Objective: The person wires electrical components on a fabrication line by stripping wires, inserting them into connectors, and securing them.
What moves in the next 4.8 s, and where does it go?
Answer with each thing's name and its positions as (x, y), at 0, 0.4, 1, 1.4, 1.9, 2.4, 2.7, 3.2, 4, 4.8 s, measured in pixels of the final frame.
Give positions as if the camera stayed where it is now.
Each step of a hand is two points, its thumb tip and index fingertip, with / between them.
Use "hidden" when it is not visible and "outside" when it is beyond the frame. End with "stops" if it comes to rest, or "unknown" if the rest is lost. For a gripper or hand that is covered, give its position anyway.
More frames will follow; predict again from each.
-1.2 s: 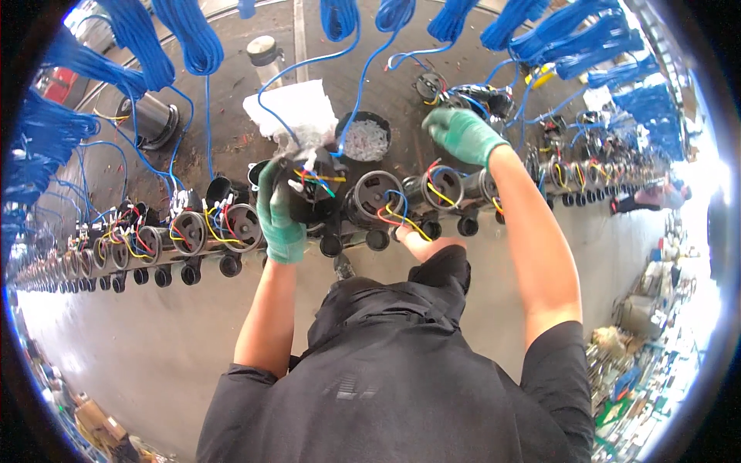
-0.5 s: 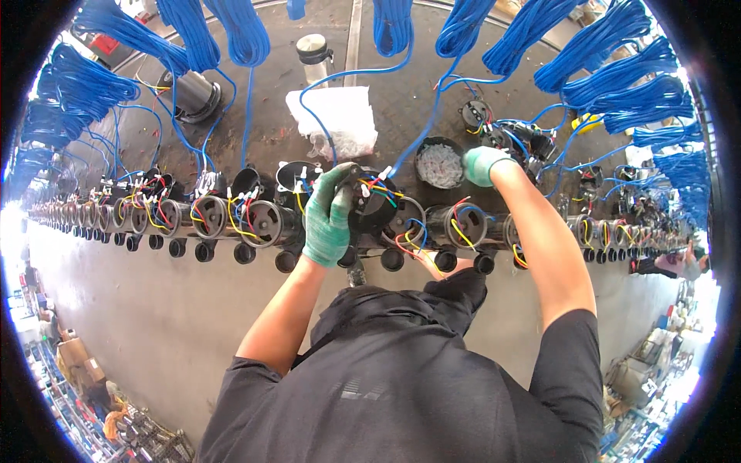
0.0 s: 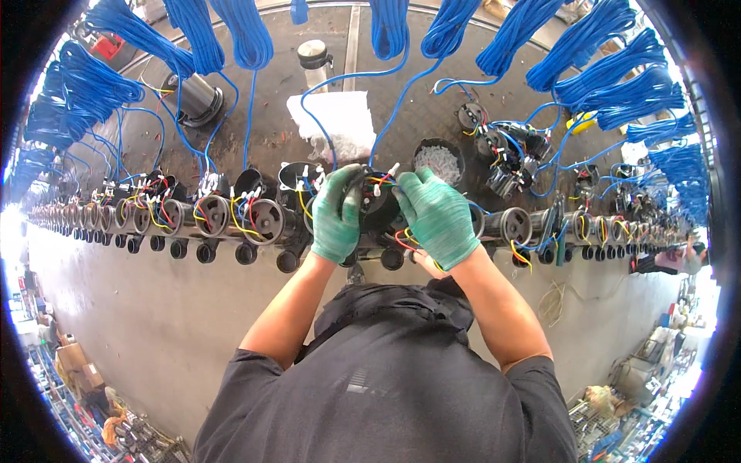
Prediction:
black motor end cap with colored wires and blue cord: (375, 199) (373, 201) (369, 204) (368, 207) (369, 226) (364, 229) (354, 211) (373, 221) (386, 213) (386, 211)
left hand: (355, 186)/(358, 167) (360, 186)/(361, 166) (342, 183)/(347, 163) (341, 186)/(348, 165) (386, 200)/(388, 175) (355, 181)/(361, 186) (349, 149)/(360, 143) (372, 167)/(375, 156) (384, 190)/(386, 166) (381, 192)/(377, 156)
right hand: (398, 194)/(403, 181) (393, 191)/(393, 190) (427, 167)/(431, 194) (420, 168)/(423, 188) (384, 198)/(384, 194) (591, 53)/(576, 83) (427, 136)/(426, 116) (389, 198)/(383, 179) (391, 161)/(385, 163) (387, 157)/(393, 150)

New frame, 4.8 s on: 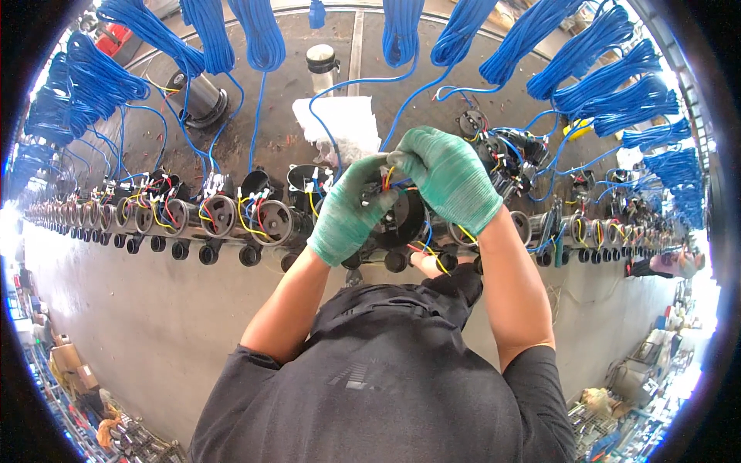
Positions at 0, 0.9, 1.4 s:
black motor end cap with colored wires and blue cord: (396, 213) (381, 199) (367, 179)
left hand: (391, 195)/(388, 160) (380, 175)/(390, 170) (397, 206)/(405, 197)
right hand: (399, 161)/(404, 154) (379, 167)/(390, 155) (445, 269)/(454, 260)

